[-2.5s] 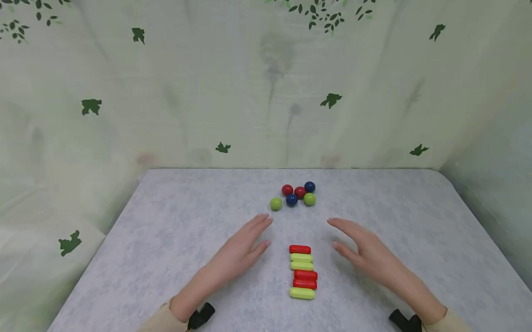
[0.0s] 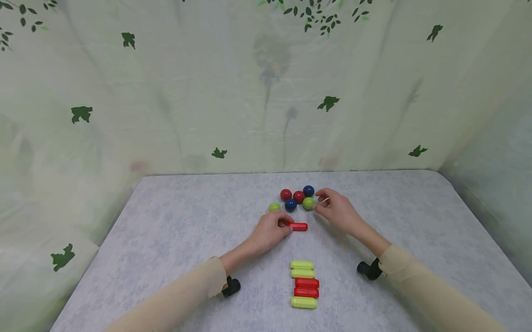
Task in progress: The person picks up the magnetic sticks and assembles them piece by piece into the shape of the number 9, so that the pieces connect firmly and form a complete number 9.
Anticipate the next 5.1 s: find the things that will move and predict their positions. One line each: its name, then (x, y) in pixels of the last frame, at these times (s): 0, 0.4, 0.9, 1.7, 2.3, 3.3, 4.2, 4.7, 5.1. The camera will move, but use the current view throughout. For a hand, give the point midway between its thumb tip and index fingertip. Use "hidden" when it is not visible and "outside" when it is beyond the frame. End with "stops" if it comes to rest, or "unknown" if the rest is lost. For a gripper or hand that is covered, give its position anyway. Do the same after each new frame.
green magnetic ball: (308, 204) (308, 203) (318, 221) stops
green magnetic ball: (274, 207) (274, 207) (274, 207) (274, 208) (278, 219) (283, 223) stops
yellow-green magnetic stick: (302, 265) (302, 265) (302, 265) (302, 265) (302, 265) (302, 265) (302, 264) (285, 245) (282, 239)
left hand: (285, 226) (285, 226) (285, 225) (270, 207) (274, 217) (277, 223) (296, 263) (278, 240) (273, 234)
right hand: (306, 203) (301, 203) (307, 222) stops

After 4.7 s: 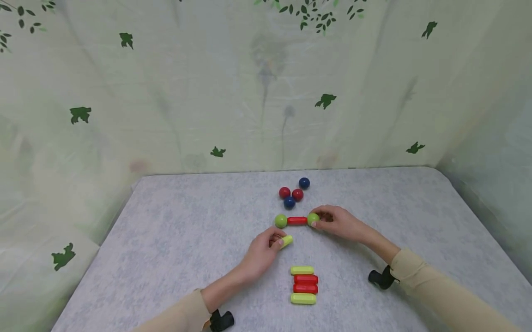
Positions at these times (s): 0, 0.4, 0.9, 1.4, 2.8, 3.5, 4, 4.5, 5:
blue magnetic ball: (289, 203) (289, 203) (289, 203) (289, 203) (288, 202) (268, 222) (274, 252) stops
left hand: (277, 237) (272, 231) (271, 233) (265, 230) (280, 201) (262, 221) (266, 250) stops
right hand: (303, 221) (303, 220) (303, 220) (303, 219) (303, 220) (303, 220) (303, 220) (303, 216) (271, 233)

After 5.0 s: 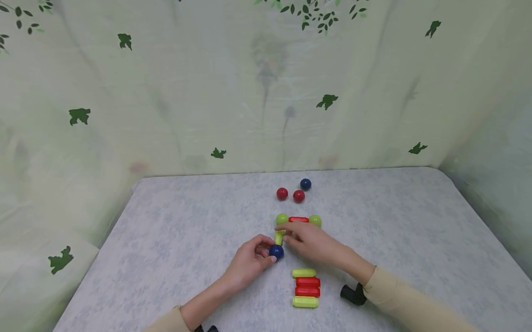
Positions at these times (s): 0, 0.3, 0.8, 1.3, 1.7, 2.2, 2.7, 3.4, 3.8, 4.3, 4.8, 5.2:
yellow-green magnetic stick: (304, 273) (304, 273) (304, 273) (303, 273) (301, 250) (295, 248) stops
red magnetic stick: (308, 282) (308, 282) (308, 282) (308, 282) (308, 282) (308, 282) (308, 282) (320, 247) (317, 231) stops
right hand: (272, 235) (267, 240) (276, 242) (294, 272) (292, 251) (291, 248) (299, 276) (309, 246) (311, 227) (314, 228) (318, 210) (309, 186)

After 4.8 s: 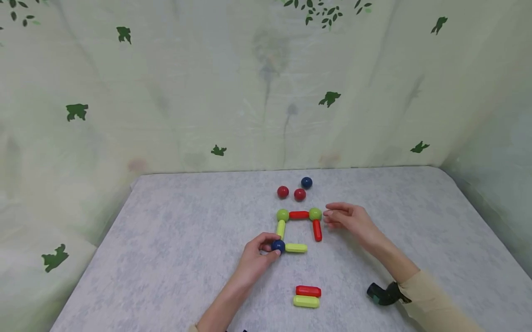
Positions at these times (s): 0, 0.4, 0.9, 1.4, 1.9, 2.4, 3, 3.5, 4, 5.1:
blue magnetic ball: (307, 183) (307, 183) (306, 182) (318, 186) (329, 211) (323, 238) (315, 249) stops
right hand: (319, 209) (310, 185) (298, 182) (309, 185) (320, 211) (313, 240) (307, 246) (308, 228) stops

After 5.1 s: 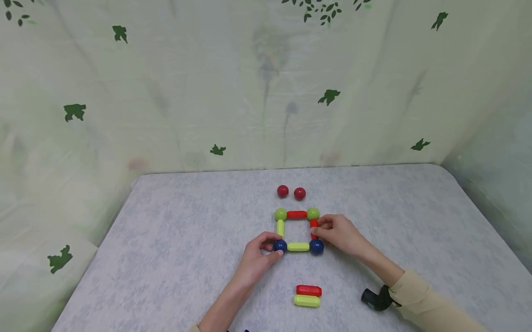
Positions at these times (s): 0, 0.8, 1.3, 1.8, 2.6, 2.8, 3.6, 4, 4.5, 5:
red magnetic stick: (308, 290) (308, 290) (309, 288) (322, 269) stops
red magnetic ball: (299, 194) (299, 194) (299, 194) (299, 194) (299, 194) (299, 194) (299, 194) (300, 194) (305, 192) (321, 213)
right hand: (306, 228) (304, 276) (295, 288) (312, 264) (314, 262) (314, 262) (307, 199) (291, 192) (295, 194) (311, 214)

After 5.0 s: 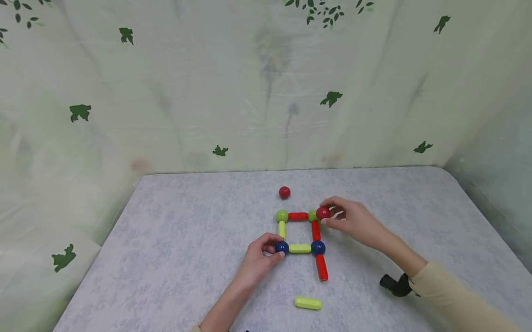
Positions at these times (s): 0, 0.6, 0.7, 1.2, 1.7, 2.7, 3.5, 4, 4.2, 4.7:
red magnetic ball: (322, 214) (341, 277) (339, 284) (323, 291) stops
yellow-green magnetic stick: (308, 303) (308, 303) (308, 303) (308, 303) (308, 303) (306, 296) (304, 290) stops
left hand: (277, 246) (277, 247) (277, 247) (276, 246) (277, 246) (295, 298) (290, 287) (259, 228) (260, 214) (276, 189)
right hand: (312, 216) (330, 278) (327, 285) (313, 290) stops

